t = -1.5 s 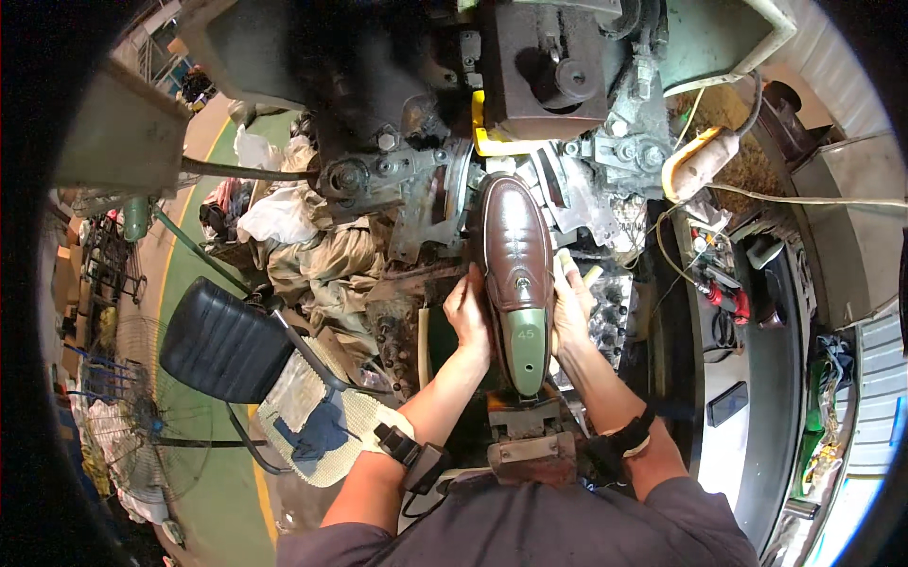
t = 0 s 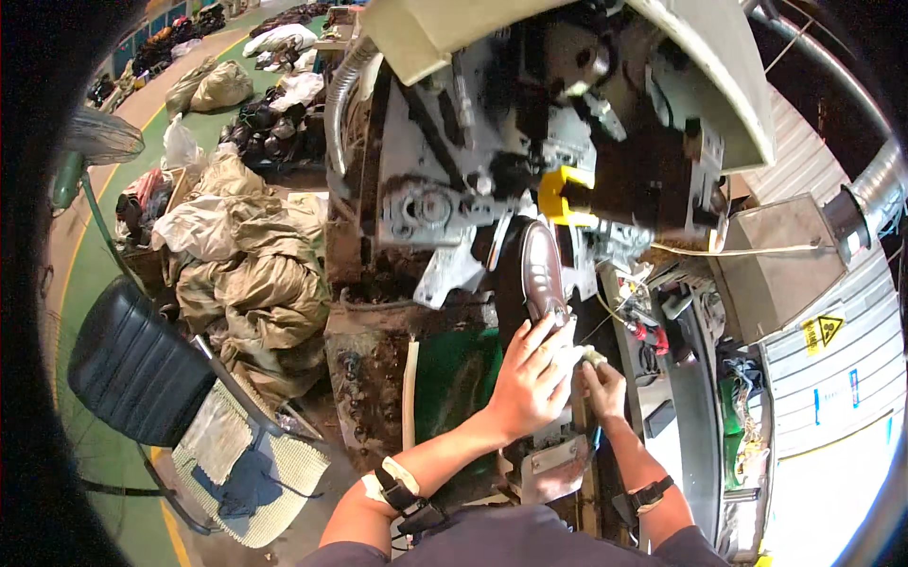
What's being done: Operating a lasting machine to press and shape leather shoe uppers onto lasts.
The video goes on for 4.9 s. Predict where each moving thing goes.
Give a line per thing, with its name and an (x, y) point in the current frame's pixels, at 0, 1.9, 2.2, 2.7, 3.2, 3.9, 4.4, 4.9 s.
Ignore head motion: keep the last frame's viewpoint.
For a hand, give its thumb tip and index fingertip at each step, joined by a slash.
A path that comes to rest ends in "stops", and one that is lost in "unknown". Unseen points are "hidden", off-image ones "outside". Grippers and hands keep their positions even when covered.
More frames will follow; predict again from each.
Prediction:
brown leather shoe on green last (size 45): (543, 288) (549, 315) (557, 314) (544, 311) (538, 316) (546, 370) (638, 420) (683, 500)
left hand: (566, 370)/(575, 350) (567, 367)/(571, 361) (574, 366)/(578, 359) (565, 362)/(570, 353) (464, 381)/(467, 374) (490, 312)/(469, 284) (620, 344)/(614, 342) (629, 450)/(638, 444)
right hand: (586, 366)/(583, 365) (589, 368)/(584, 377) (592, 369)/(587, 375) (585, 363)/(579, 369) (513, 371)/(573, 307) (560, 428)/(582, 347) (634, 484)/(677, 439) (703, 515)/(694, 510)

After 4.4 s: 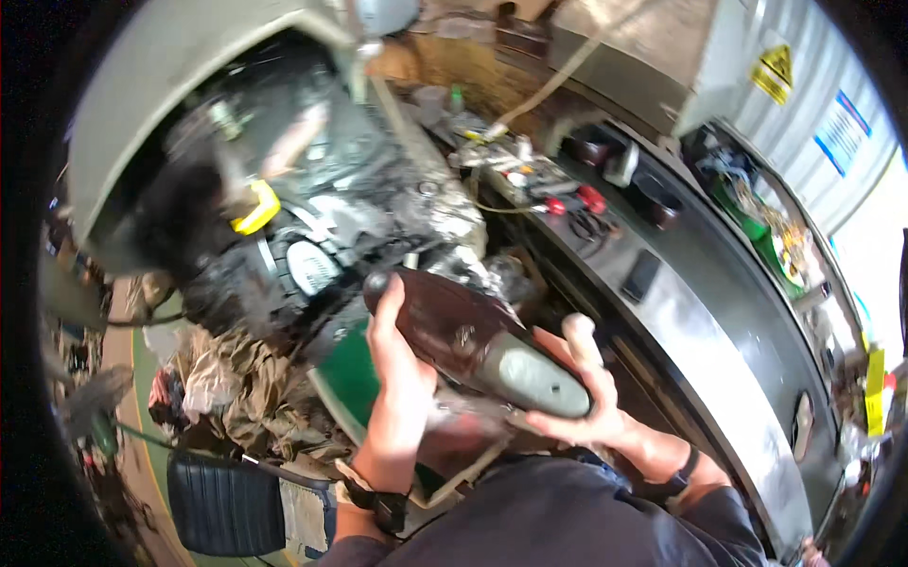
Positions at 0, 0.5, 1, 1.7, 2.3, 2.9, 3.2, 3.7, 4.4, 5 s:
brown leather shoe on green last (size 45): (475, 344) (746, 341) (771, 362) (782, 375) stops
brown leather shoe upper: (654, 198) (654, 198) (654, 198) (705, 326) (700, 357) (722, 360) (697, 364) (668, 350) (662, 381) (619, 356)
green shoe last (size 46): (621, 166) (621, 166) (621, 166) (621, 166) (652, 189) (719, 320) (712, 336) (700, 361) (693, 395) (671, 390)
left hand: (392, 282)/(410, 276) (598, 346)/(607, 332) (638, 295)/(641, 276) (689, 216)/(689, 202) (628, 203)/(643, 189) (687, 368)/(709, 373) (712, 289)/(714, 311) (698, 293)/(691, 292) (694, 332)/(676, 319) (639, 286)/(619, 285)
right hand: (532, 418)/(557, 338) (774, 351)/(762, 350) (763, 370)/(764, 365) (731, 354)/(725, 359) (728, 378)/(719, 385) (740, 402)/(734, 389) (728, 388)/(734, 378) (679, 373)/(710, 365) (669, 416)/(697, 394) (670, 332)/(661, 318)

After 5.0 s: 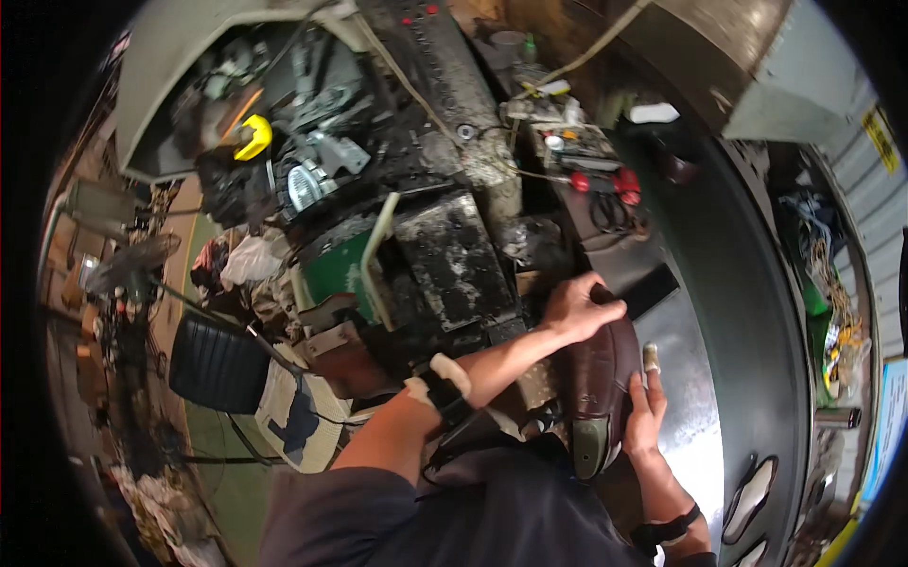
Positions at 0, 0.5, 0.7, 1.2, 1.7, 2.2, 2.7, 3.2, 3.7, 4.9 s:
brown leather shoe upper: (602, 369) (374, 267) (356, 229) (364, 210) (371, 217) (367, 226) (369, 220) (368, 215) stops
green shoe last (size 46): (590, 439) (336, 343) (308, 290) (309, 249) (330, 261) (329, 271) (318, 266) (322, 261) (320, 260) (312, 259)
left hand: (621, 305)/(604, 294) (270, 214)/(298, 218) (268, 240)/(293, 227) (293, 221)/(306, 217) (306, 227)/(322, 227) (313, 238)/(326, 236) (312, 231)/(328, 223) (310, 229)/(324, 225) (305, 232)/(318, 224) (301, 234)/(330, 221)
right hand: (636, 374)/(641, 353) (372, 257)/(370, 256) (351, 222)/(351, 216) (357, 197)/(346, 198) (364, 200)/(376, 197) (358, 203)/(378, 196) (347, 200)/(353, 190) (355, 203)/(369, 192) (359, 205)/(369, 197) (349, 207)/(340, 226)

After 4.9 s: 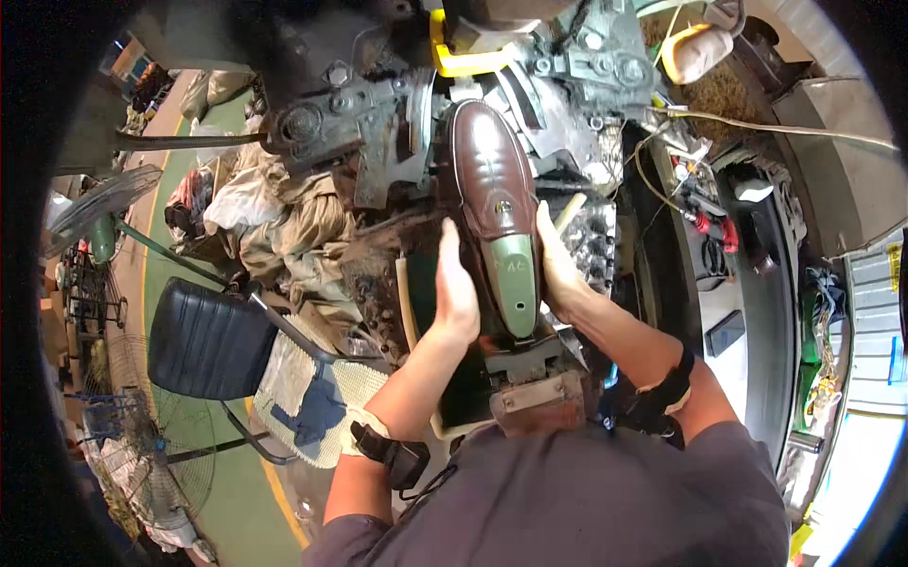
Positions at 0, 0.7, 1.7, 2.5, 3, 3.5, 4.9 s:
brown leather shoe upper: (492, 191) (486, 192) (510, 200) (511, 198) (512, 195) (515, 200) (518, 211)
green shoe last (size 46): (514, 281) (503, 283) (504, 257) (499, 257) (498, 256) (500, 260) (512, 278)
left hand: (450, 219)/(494, 208) (438, 233)/(448, 216) (528, 260)/(460, 201) (523, 263)/(456, 207) (524, 263)/(455, 209) (523, 258)/(459, 210) (484, 229)/(507, 209)
right hand: (539, 203)/(492, 213) (549, 241)/(538, 235) (582, 265)/(580, 260) (565, 270)/(567, 270) (568, 270)/(571, 271) (573, 271)/(574, 272) (476, 308)/(553, 213)

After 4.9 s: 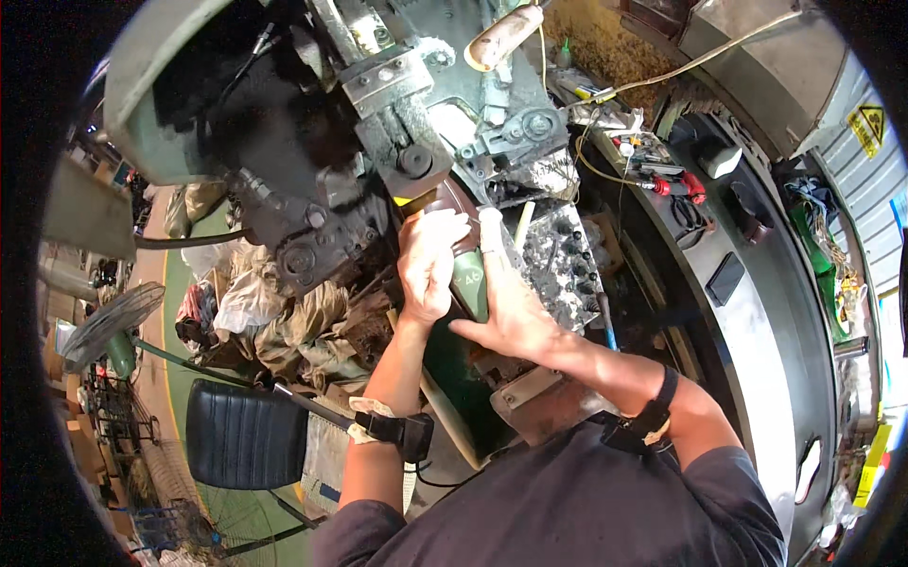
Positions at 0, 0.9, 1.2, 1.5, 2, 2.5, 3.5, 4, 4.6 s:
brown leather shoe upper: (457, 227) (656, 330) (750, 347) (802, 393) (815, 443) stops
green shoe last (size 46): (471, 283) (697, 402) (774, 357) (799, 396) (815, 443) stops
brown leather shoe upper: (752, 213) (752, 213) (752, 213) (752, 213) (752, 213) (771, 355) (792, 378) (777, 367) (769, 375)
green shoe last (size 46): (724, 160) (724, 160) (724, 160) (724, 160) (724, 160) (724, 160) (766, 340) (800, 340) (800, 340)
left hand: (438, 252)/(454, 230) (649, 277)/(631, 254) (713, 304)/(708, 309) (696, 359)/(691, 341) (740, 267)/(741, 241) (765, 221)/(765, 205) (748, 385)/(754, 392) (814, 342)/(811, 349) (786, 301)/(784, 320)
right hand: (459, 324)/(494, 220) (647, 428)/(701, 364) (765, 376)/(763, 357) (818, 417)/(810, 413) (776, 412)/(781, 408) (786, 387)/(768, 381) (799, 423)/(797, 413) (818, 419)/(813, 407) (806, 402)/(804, 397)

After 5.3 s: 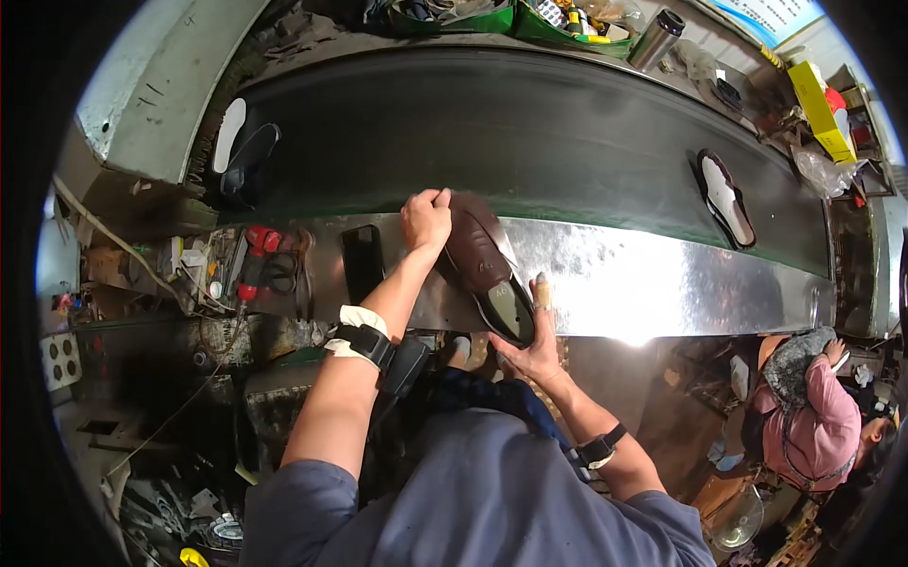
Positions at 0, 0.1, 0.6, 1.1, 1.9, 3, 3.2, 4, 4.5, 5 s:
brown leather shoe upper: (482, 258) (486, 283) (482, 299) (429, 333) (262, 464) (263, 446) stops
green shoe last (size 46): (508, 310) (521, 330) (529, 351) (470, 433) (289, 543) (289, 520) (290, 517) (288, 533) stops
left hand: (447, 190)/(438, 197) (451, 218)/(448, 229) (471, 242)/(446, 242) (345, 328)/(337, 332) (263, 561)/(267, 554) (263, 532)/(269, 532) (264, 532)/(263, 521) (259, 536)/(251, 522) (264, 538)/(260, 524) (262, 539)/(257, 526)
right hand: (492, 337)/(534, 284) (514, 354)/(536, 313) (522, 373)/(539, 322) (425, 346)/(420, 332) (250, 522)/(241, 507) (242, 496)/(240, 476) (244, 497)/(239, 483) (238, 509)/(240, 506) (246, 504)/(238, 485) (244, 511)/(240, 487)

